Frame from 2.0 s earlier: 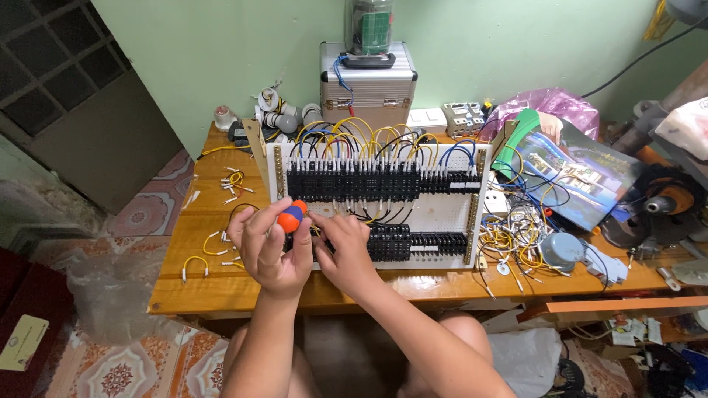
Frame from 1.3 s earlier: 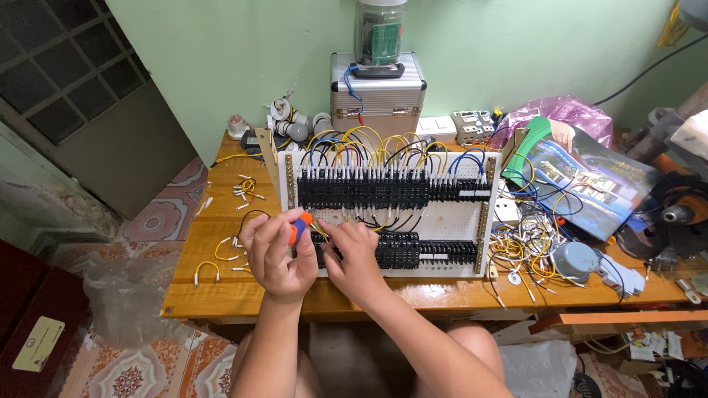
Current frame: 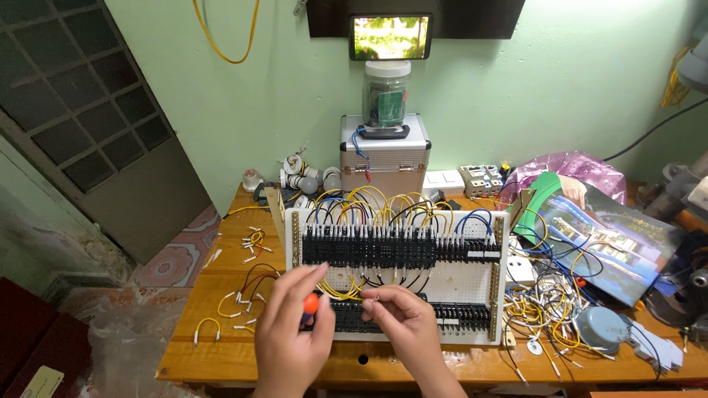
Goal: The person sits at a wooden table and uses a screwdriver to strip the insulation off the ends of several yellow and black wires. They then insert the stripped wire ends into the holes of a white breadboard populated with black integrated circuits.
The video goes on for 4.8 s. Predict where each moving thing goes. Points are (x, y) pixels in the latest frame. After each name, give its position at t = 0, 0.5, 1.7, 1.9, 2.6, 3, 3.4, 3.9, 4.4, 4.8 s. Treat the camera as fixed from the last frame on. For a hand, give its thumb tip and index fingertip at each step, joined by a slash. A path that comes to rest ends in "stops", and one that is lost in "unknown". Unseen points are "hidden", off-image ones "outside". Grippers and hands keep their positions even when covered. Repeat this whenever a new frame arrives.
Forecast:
orange and blue screwdriver: (311, 306) (337, 310) (361, 309) (367, 309) (364, 306) hidden hidden hidden hidden (331, 296)
yellow wire with white ends: (344, 295) (354, 294) (370, 292) (370, 292) (371, 290) (372, 289) (358, 284) (367, 284) (363, 283) (355, 288)
left hand: (324, 301)/(324, 272) (347, 308)/(346, 302) (365, 299)/(367, 291) (375, 298)/(376, 291) (377, 297)/(376, 294) (361, 297)/(369, 288) (340, 291)/(349, 281) (350, 298)/(358, 286) (364, 298)/(370, 286) (346, 298)/(340, 252)
right hand: (367, 306)/(361, 297) (366, 295)/(364, 288) (374, 290)/(385, 293) (377, 289)/(388, 293) (381, 289)/(380, 289) (382, 281)/(379, 278) (389, 276)/(385, 274) (383, 275)/(381, 271) (378, 277)/(377, 272) (378, 277)/(376, 268)

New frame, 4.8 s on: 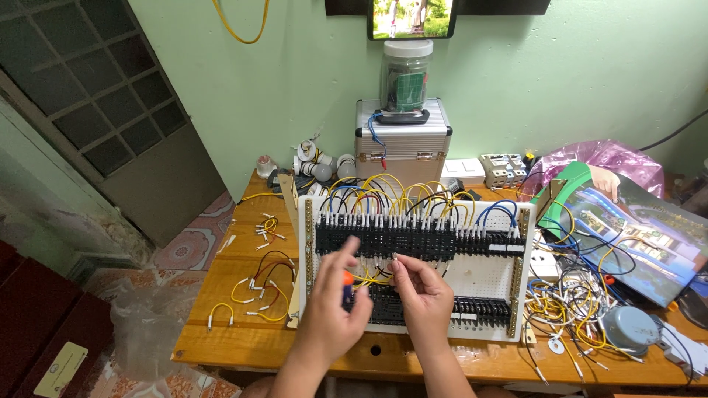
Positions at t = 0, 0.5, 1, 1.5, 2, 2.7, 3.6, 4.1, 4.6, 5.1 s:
orange and blue screwdriver: (347, 286) (323, 308) (336, 281) (345, 281) (372, 293) (385, 294) (409, 286) (406, 277) (411, 284) (410, 281)
yellow wire with white ends: (372, 279) (359, 283) (366, 280) (364, 285) (351, 280) (358, 284) (346, 275) (379, 284) (345, 281) (350, 277)
left hand: (363, 289)/(357, 241) (345, 311)/(317, 294) (325, 300)/(316, 290) (353, 305)/(341, 298) (376, 321)/(375, 313) (387, 317)/(396, 318) (436, 314)/(439, 295) (419, 307)/(421, 269) (421, 314)/(435, 278) (421, 319)/(433, 282)
right hand: (395, 268)/(394, 259) (390, 272)/(389, 273) (392, 268)/(393, 260) (386, 274)/(389, 287) (398, 277)/(400, 289) (400, 274)/(401, 286) (408, 285)/(402, 283) (402, 278)/(416, 296) (405, 280)/(403, 278) (406, 280)/(404, 284)

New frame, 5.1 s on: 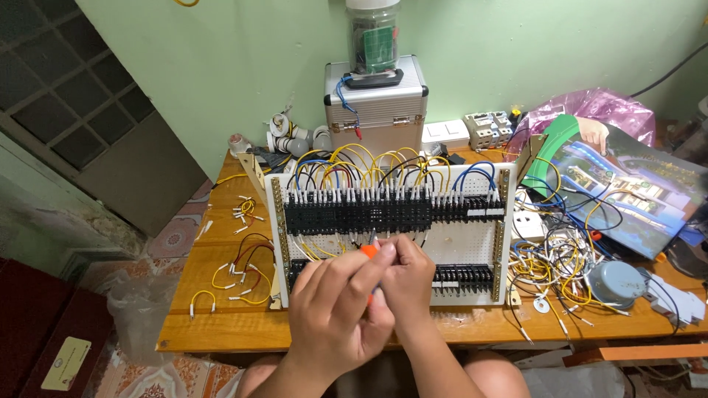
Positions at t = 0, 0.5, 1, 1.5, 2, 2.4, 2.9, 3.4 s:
orange and blue screwdriver: (368, 256) (374, 259) (378, 260) (380, 254) (386, 252) (376, 247) (382, 258) (382, 258)
yellow wire with white ends: (323, 253) (342, 260) (335, 257) (336, 254) (330, 250) (333, 251) (337, 259) (318, 245)
left hand: (382, 295)/(392, 255) (379, 291)/(378, 249) (393, 308)/(394, 273) (374, 287)/(387, 270) (385, 285)/(377, 256) (370, 277)/(381, 254) (406, 291)/(382, 267) (386, 285)/(382, 240)

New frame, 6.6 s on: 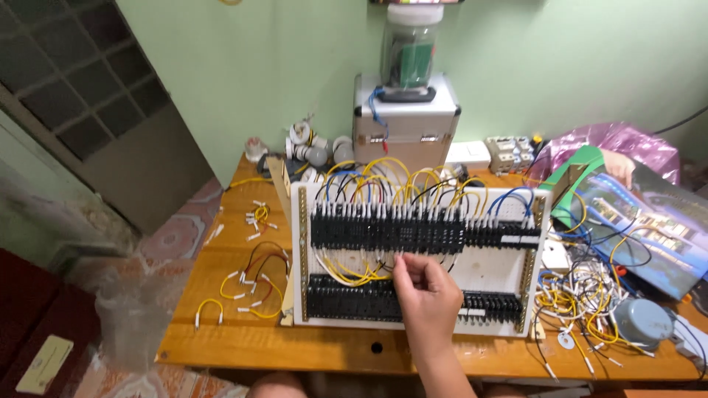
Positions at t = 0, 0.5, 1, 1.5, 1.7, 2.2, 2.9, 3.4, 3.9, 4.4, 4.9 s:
orange and blue screwdriver: hidden outside (388, 280) (404, 281) (426, 306) (420, 298) (420, 300) (413, 296) (419, 296) (423, 296) (416, 292)
yellow wire with white ends: (361, 276) (363, 278) (383, 280) (366, 278) (360, 278) (345, 277) (352, 276) (350, 274) (354, 279) (353, 277) (346, 276)
right hand: (396, 264)/(396, 262) (398, 266)/(397, 264) (401, 267)/(400, 268) (399, 270)/(400, 269) (402, 272)/(402, 270) (404, 275)/(403, 270) (406, 278)/(402, 271) stops

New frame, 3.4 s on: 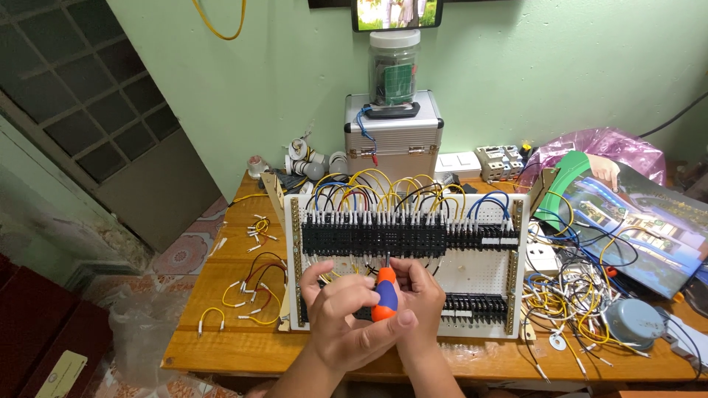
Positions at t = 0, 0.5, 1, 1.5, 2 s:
left hand: (403, 307)/(409, 313) (392, 314)/(411, 315) (405, 306)/(414, 315) (392, 305)/(407, 306) (391, 316)/(393, 304)

